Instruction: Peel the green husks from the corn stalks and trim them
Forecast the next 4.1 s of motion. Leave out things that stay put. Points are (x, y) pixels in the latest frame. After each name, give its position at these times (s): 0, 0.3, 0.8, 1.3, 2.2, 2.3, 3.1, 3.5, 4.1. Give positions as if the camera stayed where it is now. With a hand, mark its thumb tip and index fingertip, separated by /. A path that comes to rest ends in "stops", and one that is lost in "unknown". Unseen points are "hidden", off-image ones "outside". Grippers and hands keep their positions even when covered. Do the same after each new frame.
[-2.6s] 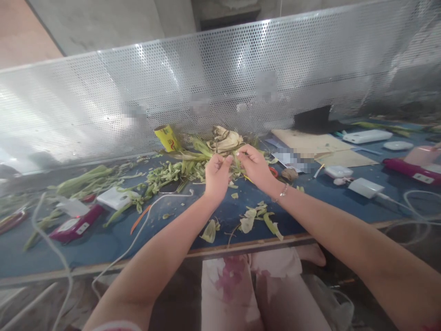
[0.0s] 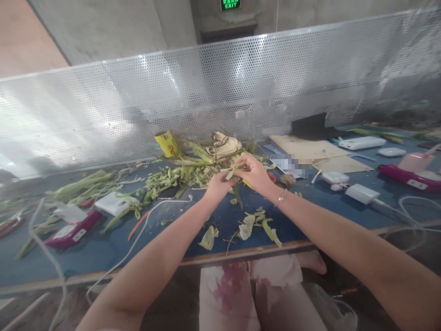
left hand: (240, 178)/(236, 176) (234, 172)/(233, 174) (229, 173)/(232, 171) (228, 174)/(229, 174) (231, 171)/(229, 179) (231, 171)/(229, 179) (224, 164)/(224, 168) (226, 166)/(226, 166) (226, 167)/(224, 164)
right hand: (235, 172)/(236, 165) (237, 172)/(233, 166) (236, 173)/(228, 165) (237, 175)/(229, 162) (235, 168)/(229, 165) (236, 167)/(229, 165) (237, 167)/(230, 160) (236, 167)/(231, 159) (234, 168)/(230, 154)

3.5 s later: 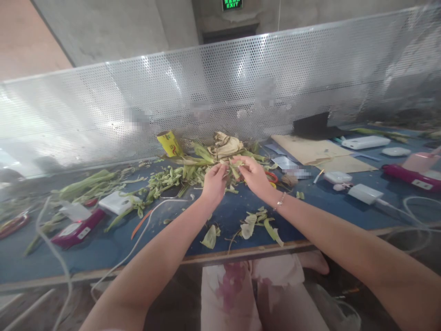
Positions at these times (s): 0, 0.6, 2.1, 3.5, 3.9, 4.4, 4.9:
green corn husk piece: (232, 166) (232, 166) (234, 176) (232, 172) (233, 173) (236, 176) (236, 177)
left hand: (228, 165)/(228, 166) (228, 167)/(226, 163) (239, 176)/(238, 173) (235, 174)/(233, 167) (235, 176)/(237, 169) (239, 176)/(237, 169) (233, 169)/(232, 170)
right hand: (238, 167)/(232, 158) (236, 167)/(232, 154) (238, 170)/(236, 172) stops

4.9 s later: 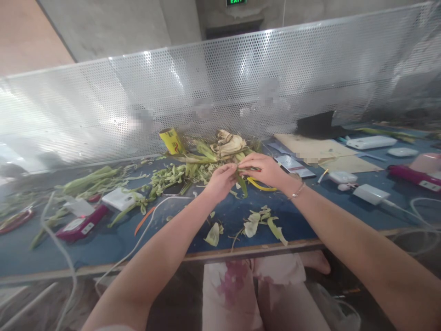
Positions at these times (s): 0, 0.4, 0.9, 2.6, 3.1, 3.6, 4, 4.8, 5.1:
green corn husk piece: (240, 175) (240, 173) (240, 173) (237, 167) (236, 165) (237, 167) (238, 169) (241, 171) (240, 172)

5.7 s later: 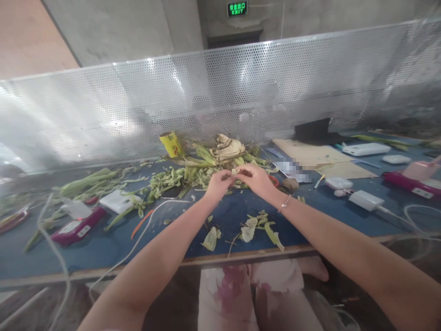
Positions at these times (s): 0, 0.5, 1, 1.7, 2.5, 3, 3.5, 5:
left hand: (237, 177)/(235, 180) (236, 177)/(236, 178) (239, 180)/(239, 180) (236, 177)/(231, 171) (237, 173)/(236, 173) (239, 175)/(239, 174) (236, 173)/(234, 172) (230, 171)/(231, 171)

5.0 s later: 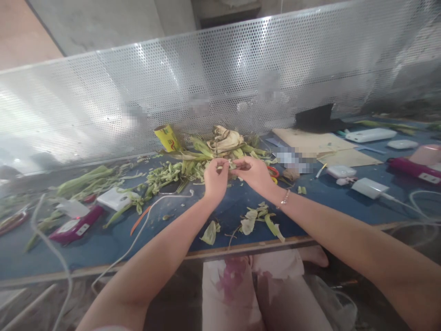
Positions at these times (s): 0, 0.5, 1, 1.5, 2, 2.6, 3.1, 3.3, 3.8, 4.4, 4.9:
left hand: (228, 163)/(228, 164) (230, 164)/(231, 163) (231, 165)/(231, 163) (232, 167)/(230, 165) (232, 167)/(231, 166) (230, 168)/(233, 165) (232, 168)/(234, 164) (232, 169)/(231, 161) (232, 168)/(234, 165) (237, 167)/(235, 165) (233, 166)/(233, 163)
right hand: (231, 172)/(233, 166) (233, 167)/(233, 162) (234, 166)/(233, 163) (234, 167)/(235, 164) (233, 167)/(234, 164) (237, 163)/(238, 162) stops

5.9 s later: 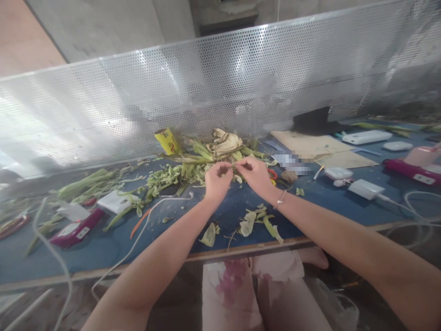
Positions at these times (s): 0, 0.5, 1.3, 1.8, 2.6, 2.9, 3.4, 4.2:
green corn husk piece: (235, 170) (235, 169) (234, 170) (238, 173) (241, 177) (237, 171) (234, 165) (235, 165)

